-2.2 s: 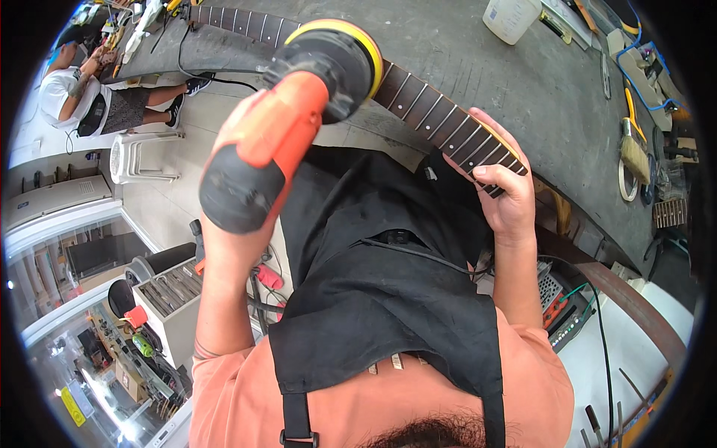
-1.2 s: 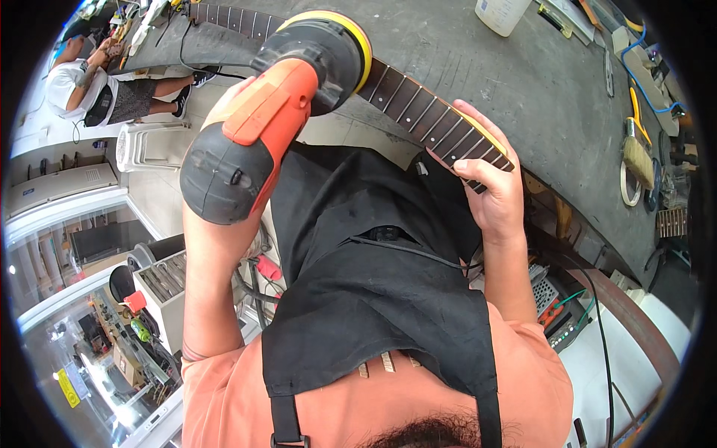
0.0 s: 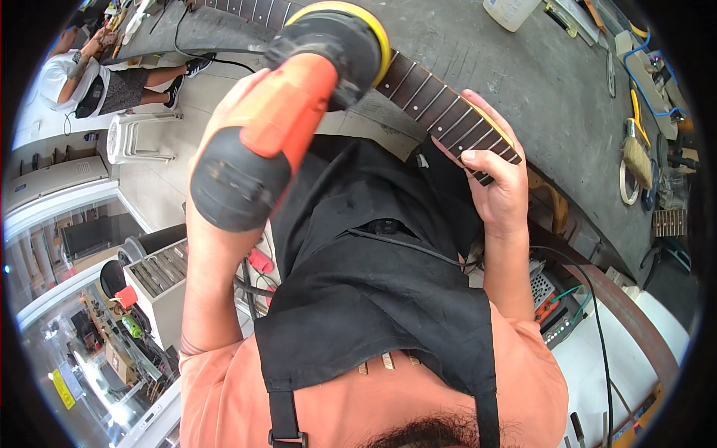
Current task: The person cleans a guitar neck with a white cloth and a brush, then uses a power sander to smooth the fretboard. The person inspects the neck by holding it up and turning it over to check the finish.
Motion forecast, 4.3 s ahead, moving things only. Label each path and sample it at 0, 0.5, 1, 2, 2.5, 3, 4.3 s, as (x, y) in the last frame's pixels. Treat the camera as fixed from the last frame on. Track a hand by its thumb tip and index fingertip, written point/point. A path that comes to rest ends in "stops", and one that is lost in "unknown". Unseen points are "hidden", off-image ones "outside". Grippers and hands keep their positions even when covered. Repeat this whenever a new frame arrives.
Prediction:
orange and black power sander: (296, 99) (327, 146) (305, 118) (184, 106) (153, 124) (164, 111) (192, 100)
guitar neck with dark fretboard: (395, 76) (402, 51) (410, 79) (317, 25) (320, 34) (356, 18) (346, 15)
left hand: (289, 161)/(280, 91) (320, 192)/(291, 113) (293, 166)/(288, 96) (216, 154)/(206, 128) (180, 144)/(179, 123) (190, 133)/(189, 109) (217, 143)/(214, 117)
right hand: (472, 153)/(467, 97) (482, 142)/(470, 93) (533, 120)/(473, 94) (446, 110)/(423, 77) (492, 198)/(477, 155) (520, 234)/(526, 160) (471, 93)/(411, 102)

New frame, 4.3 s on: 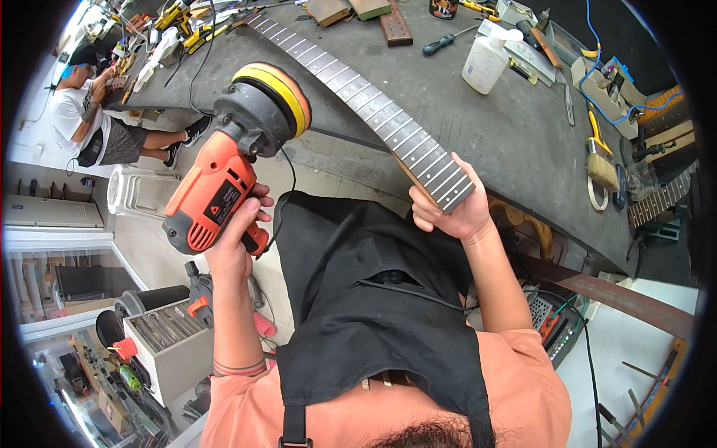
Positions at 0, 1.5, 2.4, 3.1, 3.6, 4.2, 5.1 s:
orange and black power sander: (230, 159) (293, 168) (276, 151) (321, 167) (308, 137) (329, 163) (380, 209)
guitar neck with dark fretboard: (358, 94) (315, 75) (353, 108) (332, 96) (310, 77) (330, 95) (348, 115)
left hand: (254, 201)/(248, 177) (302, 211)/(270, 154) (281, 193)/(253, 148) (309, 206)/(307, 156) (301, 198)/(300, 143) (312, 211)/(320, 155) (364, 254)/(359, 191)
right hand: (457, 152)/(413, 166) (438, 151)/(406, 165) (441, 147)/(407, 162) (434, 148)/(398, 161) (432, 151)/(396, 161) (433, 149)/(399, 162) (432, 150)/(402, 158)

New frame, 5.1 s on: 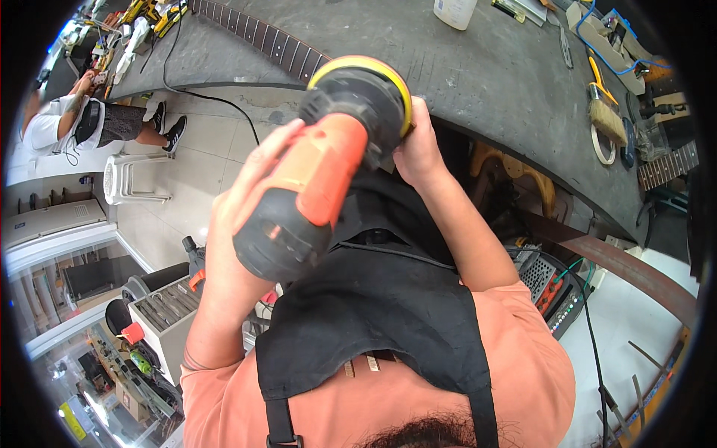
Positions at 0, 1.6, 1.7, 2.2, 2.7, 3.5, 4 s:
orange and black power sander: (330, 155) (301, 166) (293, 166) (316, 189) (286, 153) (238, 131) (232, 134)
guitar neck with dark fretboard: (307, 65) (311, 59) (312, 59) (318, 63) (313, 53) (269, 24) (275, 24)
left hand: (319, 207)/(303, 137) (298, 210)/(272, 148) (293, 205)/(270, 145) (302, 220)/(283, 159) (286, 192)/(268, 138) (259, 172)/(221, 127) (258, 171)/(225, 135)
right hand: (406, 93)/(372, 104) (410, 92)/(373, 102) (409, 92)/(375, 103) (418, 91)/(383, 95) (411, 92)/(376, 109) (417, 85)/(380, 106) (419, 84)/(375, 102)

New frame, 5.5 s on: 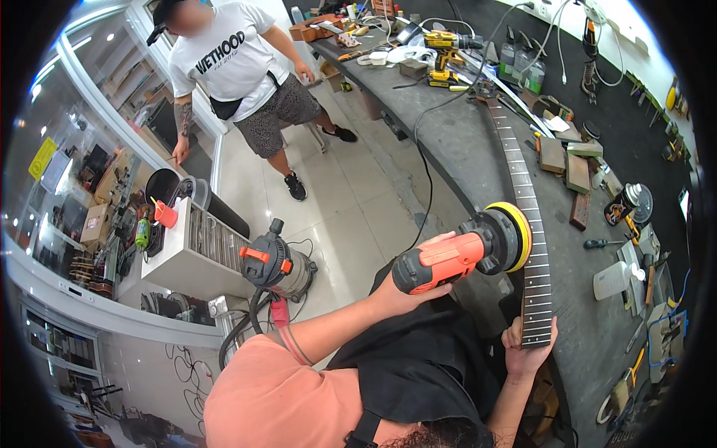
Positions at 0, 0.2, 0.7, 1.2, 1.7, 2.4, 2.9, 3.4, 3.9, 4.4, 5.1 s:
orange and black power sander: (460, 253) (459, 250) (462, 243) (487, 190) (495, 224) (496, 317) (495, 314) (513, 336) (517, 329) (516, 299) (489, 285)
guitar neck with dark fretboard: (525, 196) (526, 196) (526, 196) (531, 230) (535, 221) (529, 241) (527, 244) (522, 241) (523, 241) (524, 228) (523, 226)
left hand: (450, 288)/(457, 248) (450, 287)/(456, 247) (449, 280)/(453, 234) (464, 218)/(461, 209) (463, 250)/(467, 230) (461, 335)/(502, 297) (463, 335)/(503, 293) (482, 350)/(518, 318) (488, 347)/(525, 313) (481, 324)/(518, 291) (462, 310)/(493, 266)
right hand: (556, 315)/(528, 311) (556, 315)/(529, 310) (555, 316)/(529, 307) (550, 315)/(523, 308) (547, 314)/(523, 311) stops

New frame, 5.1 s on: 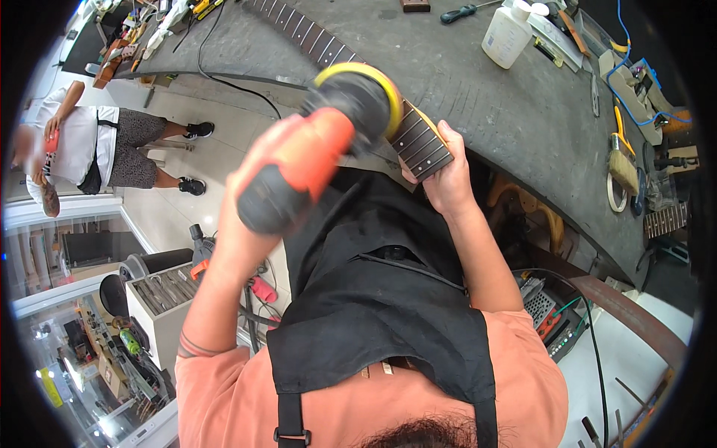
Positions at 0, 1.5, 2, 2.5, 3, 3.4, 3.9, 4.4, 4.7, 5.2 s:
orange and black power sander: (316, 143) (326, 133) (341, 145) (351, 157) (342, 139) (360, 168) (356, 163) (326, 147) (341, 173) (321, 167)
guitar neck with dark fretboard: (334, 54) (343, 62) (354, 72) (361, 78) (351, 71) (365, 84) (360, 85) (427, 148) (440, 159) (431, 144)
left hand: (312, 190)/(298, 123) (313, 180)/(313, 134) (314, 201)/(315, 157) (335, 206)/(336, 162) (316, 204)/(316, 163) (345, 204)/(355, 152) (341, 202)/(345, 156) (318, 206)/(315, 160) (337, 220)/(331, 163) (312, 202)/(310, 145)
right hand: (444, 121)/(400, 125) (445, 118)/(403, 123) (446, 120)/(408, 126) (443, 123)/(404, 117) (447, 119)/(408, 122) (450, 121)/(411, 113) (455, 123)/(415, 117) (449, 120)/(415, 130) (454, 120)/(415, 123) (453, 118)/(413, 120)

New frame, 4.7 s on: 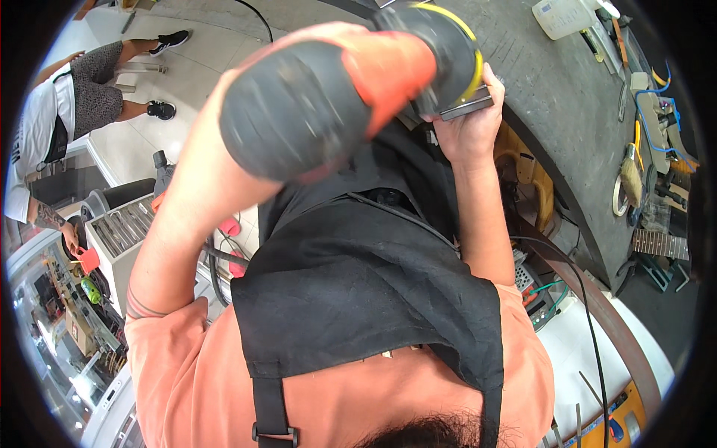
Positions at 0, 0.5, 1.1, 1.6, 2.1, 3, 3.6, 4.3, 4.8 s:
orange and black power sander: (364, 84) (336, 73) (328, 45) outside outside outside outside (274, 3) (303, 61)
guitar neck with dark fretboard: (466, 103) (460, 84) (454, 75) (421, 33) (429, 50) (396, 11) (381, 29) (385, 52) (356, 5)
left hand: (346, 146)/(353, 69) (312, 118)/(328, 42) (290, 93)/(306, 38) (276, 35)/(266, 21) (295, 40)/(292, 9) (185, 12)/(196, 2) (252, 35)/(245, 31) (253, 61)/(252, 36) (277, 114)/(293, 40)
right hand: (490, 67)/(448, 57) (489, 64)/(447, 52) (487, 66)/(440, 66) (484, 66)/(431, 66) (482, 66)/(430, 62) (451, 106)/(406, 87) (419, 171)/(413, 134) (449, 128)/(407, 140) (448, 127)/(407, 131)

